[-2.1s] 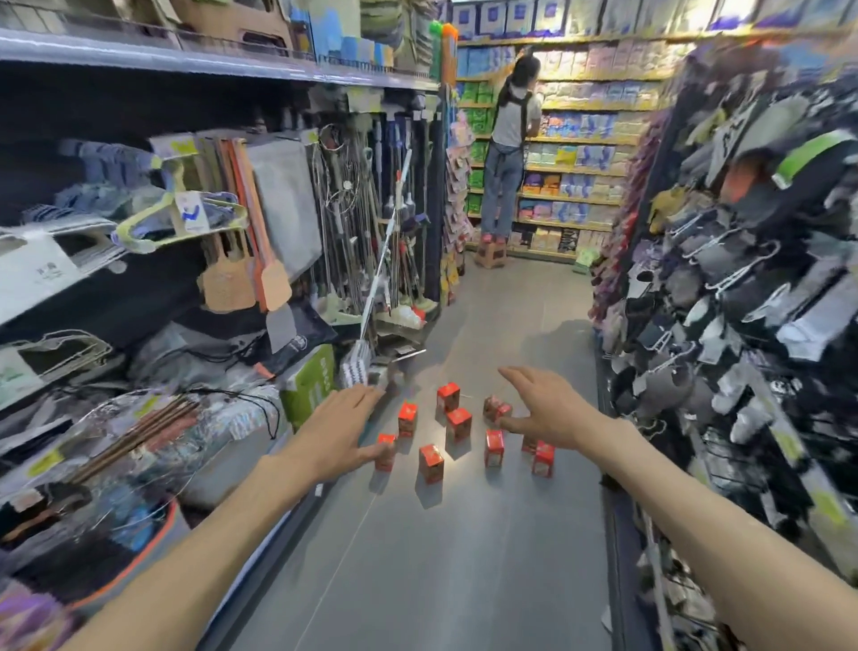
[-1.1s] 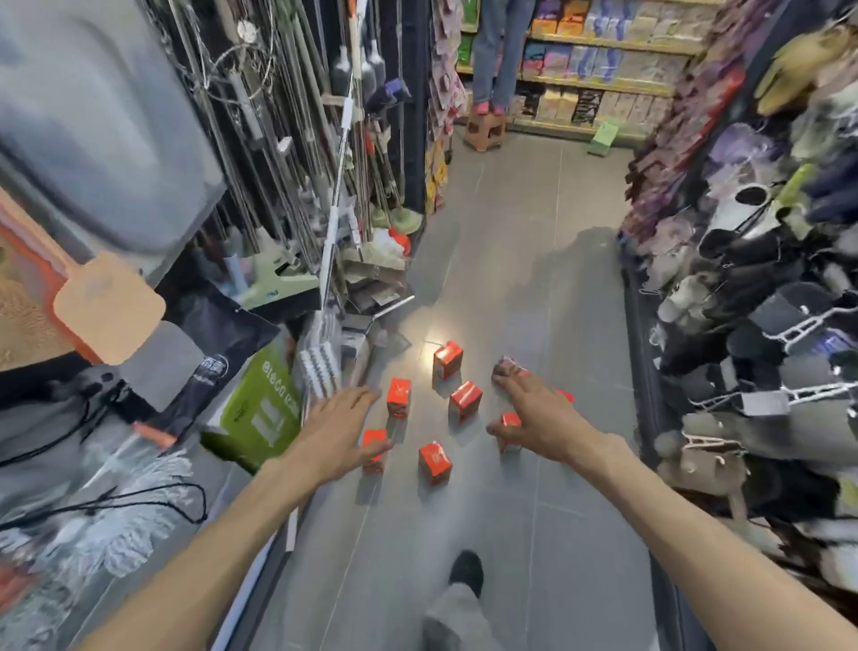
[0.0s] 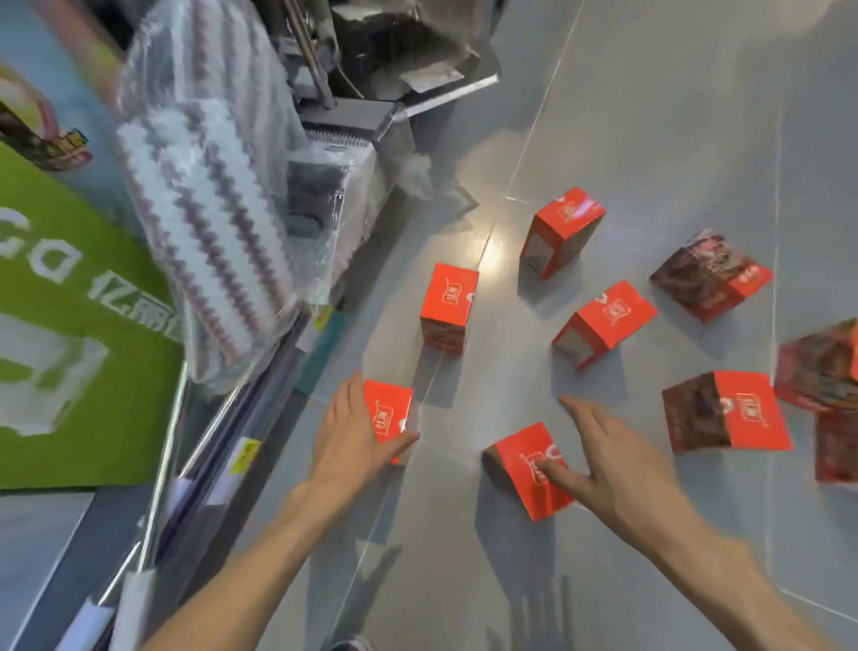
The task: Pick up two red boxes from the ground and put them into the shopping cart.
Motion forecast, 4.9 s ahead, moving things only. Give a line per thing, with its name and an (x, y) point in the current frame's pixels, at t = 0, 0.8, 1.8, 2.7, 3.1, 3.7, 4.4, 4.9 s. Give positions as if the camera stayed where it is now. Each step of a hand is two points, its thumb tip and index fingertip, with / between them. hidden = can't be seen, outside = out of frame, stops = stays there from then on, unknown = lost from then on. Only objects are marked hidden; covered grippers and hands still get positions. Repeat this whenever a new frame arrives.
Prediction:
red box: (387, 419) (392, 431) (446, 117) hidden hidden hidden hidden hidden
red box: (528, 471) (518, 461) (727, 173) hidden hidden hidden hidden hidden
left hand: (417, 436)/(353, 375) (411, 467)/(378, 392) (523, 89)/outside unknown
right hand: (537, 453)/(563, 396) (495, 485)/(548, 438) (812, 132)/outside unknown

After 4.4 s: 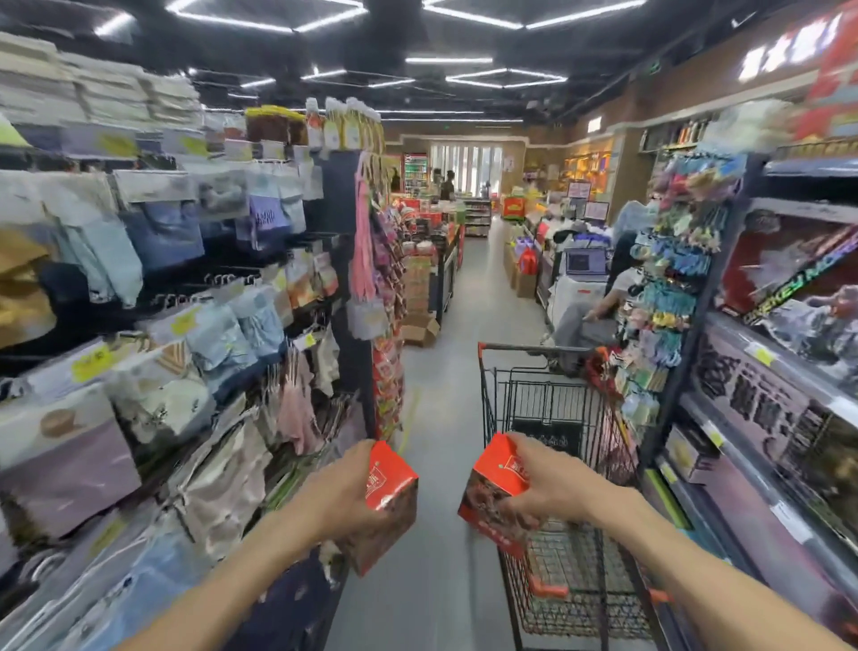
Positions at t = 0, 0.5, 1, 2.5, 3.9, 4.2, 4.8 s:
red box: (382, 505) (422, 355) (503, 314) (605, 408) (591, 476) (590, 476) (588, 461)
red box: (497, 494) (494, 361) (560, 329) (626, 436) (595, 500) stops
left hand: (397, 510)/(381, 445) (432, 360)/(426, 326) (506, 319)/(512, 297) (589, 419)/(625, 415) (575, 481)/(608, 479) (575, 481)/(607, 480) (577, 472)/(607, 471)
right hand: (499, 506)/(501, 438) (490, 362)/(501, 334) (554, 329)/(574, 310) (609, 421)/(655, 445) (583, 506)/(613, 494) (583, 507)/(610, 494) (583, 489)/(609, 483)

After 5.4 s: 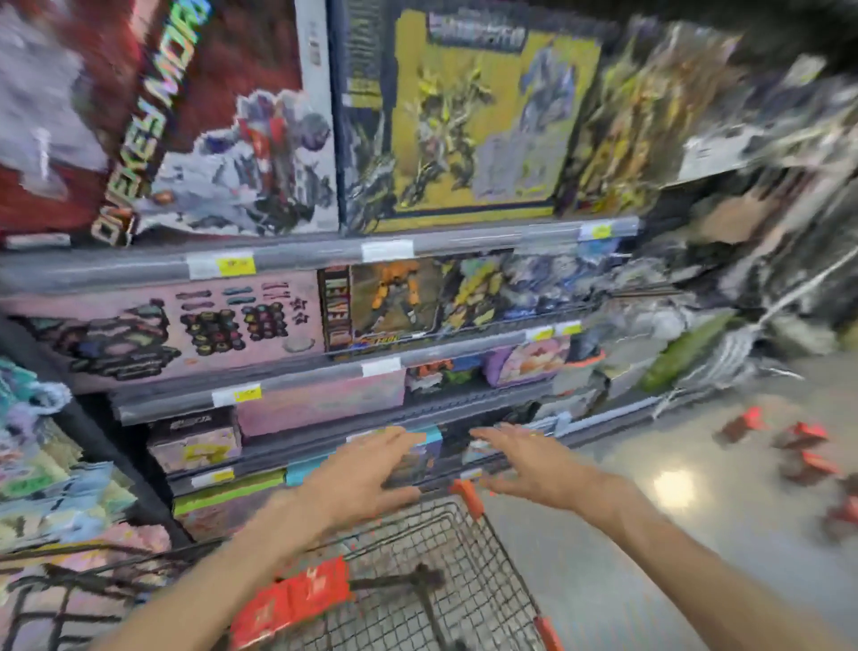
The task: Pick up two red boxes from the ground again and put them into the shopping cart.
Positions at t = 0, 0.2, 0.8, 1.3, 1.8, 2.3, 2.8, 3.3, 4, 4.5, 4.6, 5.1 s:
red box: (740, 425) (740, 425) (740, 425) (740, 425) (740, 425) (740, 425) (740, 425) (740, 425) (756, 427) (751, 425) (751, 425) (802, 398)
red box: (808, 467) (808, 467) (808, 467) (808, 467) (808, 467) (808, 467) (808, 467) (808, 467) (808, 467) (801, 468) (801, 466) (854, 421)
left hand: (423, 488)/(424, 431) (566, 427)/(564, 367) outside outside outside outside outside (790, 405)/(779, 387) (770, 424)/(766, 412) (764, 424)/(766, 410) (764, 424)/(766, 411) (810, 393)/(818, 380)
right hand: (475, 479)/(473, 428) (619, 441)/(611, 385) outside outside outside outside outside (842, 426)/(857, 418) (833, 472)/(838, 450) (814, 471)/(807, 448) (809, 469)/(809, 452) (857, 417)/outside

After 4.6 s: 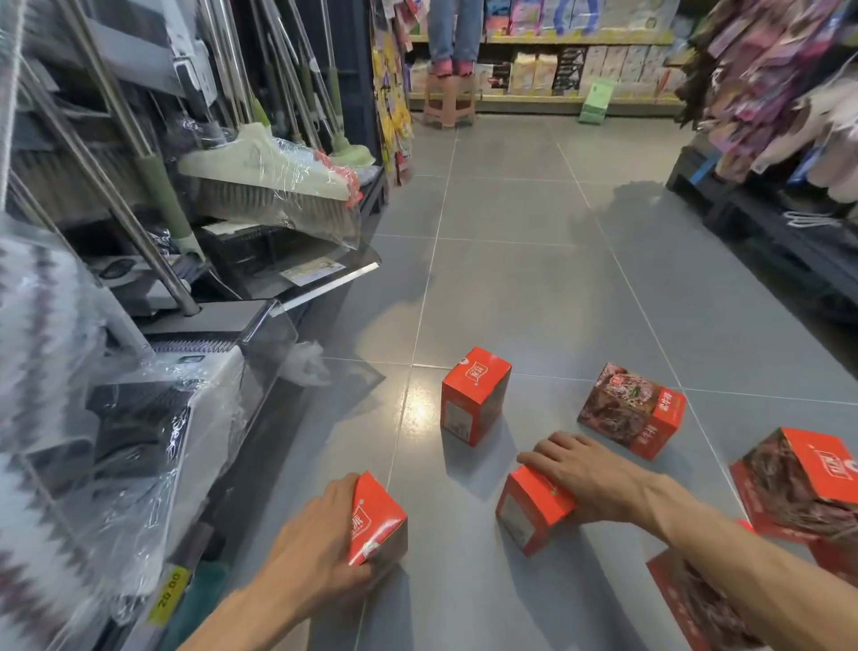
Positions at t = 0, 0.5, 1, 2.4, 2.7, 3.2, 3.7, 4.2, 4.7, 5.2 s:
red box: (377, 528) (396, 372) hidden hidden hidden hidden hidden hidden hidden hidden
red box: (535, 506) (566, 347) hidden hidden hidden hidden hidden hidden hidden hidden
left hand: (389, 556)/(366, 472) (389, 393)/(376, 288) unknown
right hand: (564, 523)/(522, 459) (588, 355)/(577, 283) unknown

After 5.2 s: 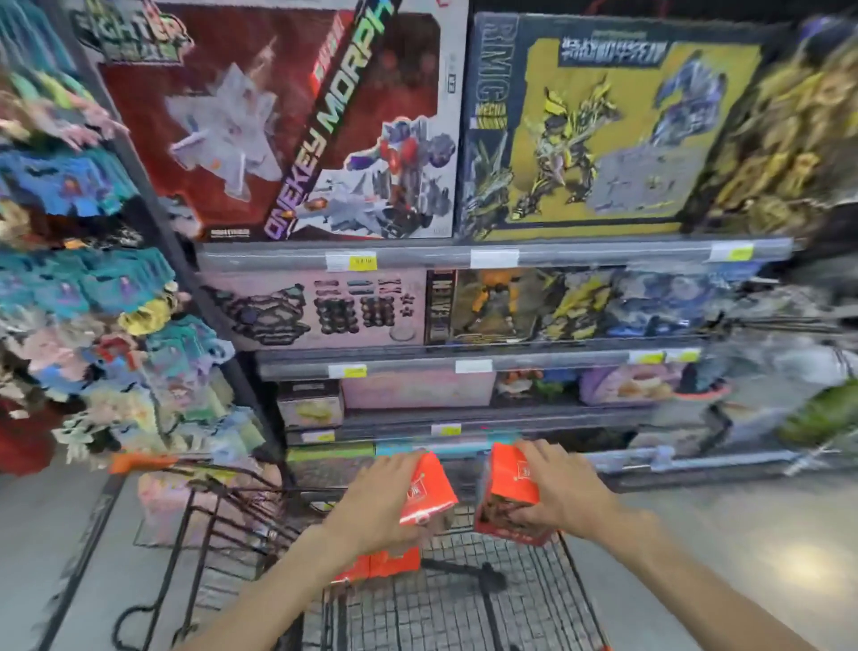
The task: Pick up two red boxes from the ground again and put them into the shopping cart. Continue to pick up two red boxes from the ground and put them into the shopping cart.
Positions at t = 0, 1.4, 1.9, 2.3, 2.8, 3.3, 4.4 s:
red box: (426, 497) (450, 545) (448, 545) (447, 544) (444, 539) (445, 533) hidden
red box: (511, 493) (496, 545) (487, 542) (479, 540) (474, 536) (475, 528) hidden
left hand: (429, 533)/(424, 450) (450, 565)/(453, 511) (443, 568)/(445, 517) (442, 568)/(444, 517) (438, 566)/(440, 516) (451, 551)/(452, 516) outside
right hand: (507, 516)/(514, 441) (489, 562)/(503, 526) (494, 571)/(491, 521) (490, 570)/(480, 519) (492, 569)/(474, 513) (484, 556)/(479, 511) outside

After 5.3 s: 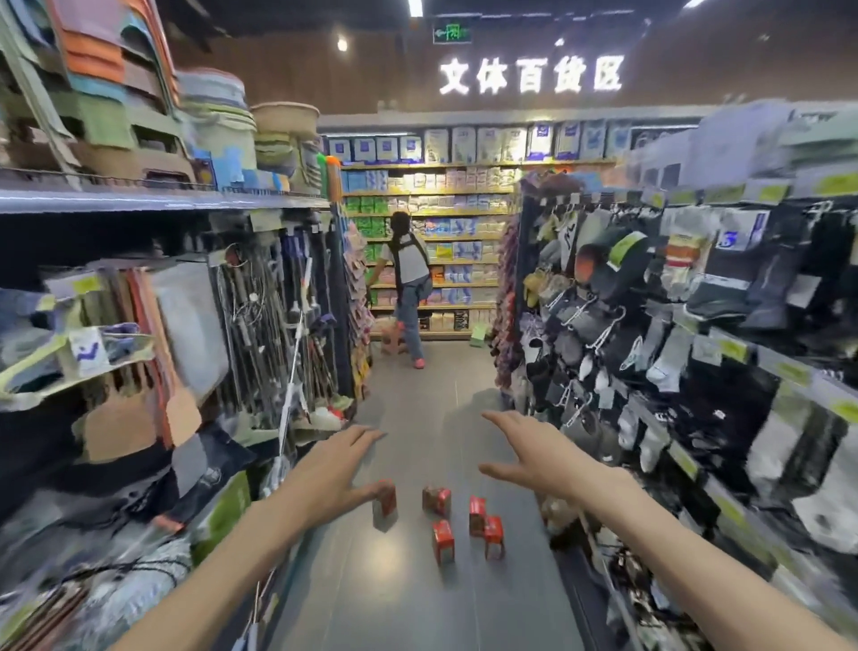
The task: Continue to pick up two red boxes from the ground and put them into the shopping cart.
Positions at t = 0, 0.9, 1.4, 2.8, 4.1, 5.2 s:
red box: (442, 541) (442, 541) (442, 541) (442, 532) (412, 437) (314, 324)
red box: (493, 536) (493, 536) (493, 536) (493, 536) (464, 437) (359, 312)
left hand: (394, 481)/(385, 426) (418, 366)/(415, 351) (419, 384)/(418, 374) (436, 532)/(443, 516) (412, 438)/(412, 424) (321, 325)/(306, 308)
right hand: (479, 463)/(485, 405) (459, 354)/(465, 336) (454, 376)/(463, 365) (483, 511)/(496, 498) (462, 437)/(463, 423) (363, 312)/(350, 297)

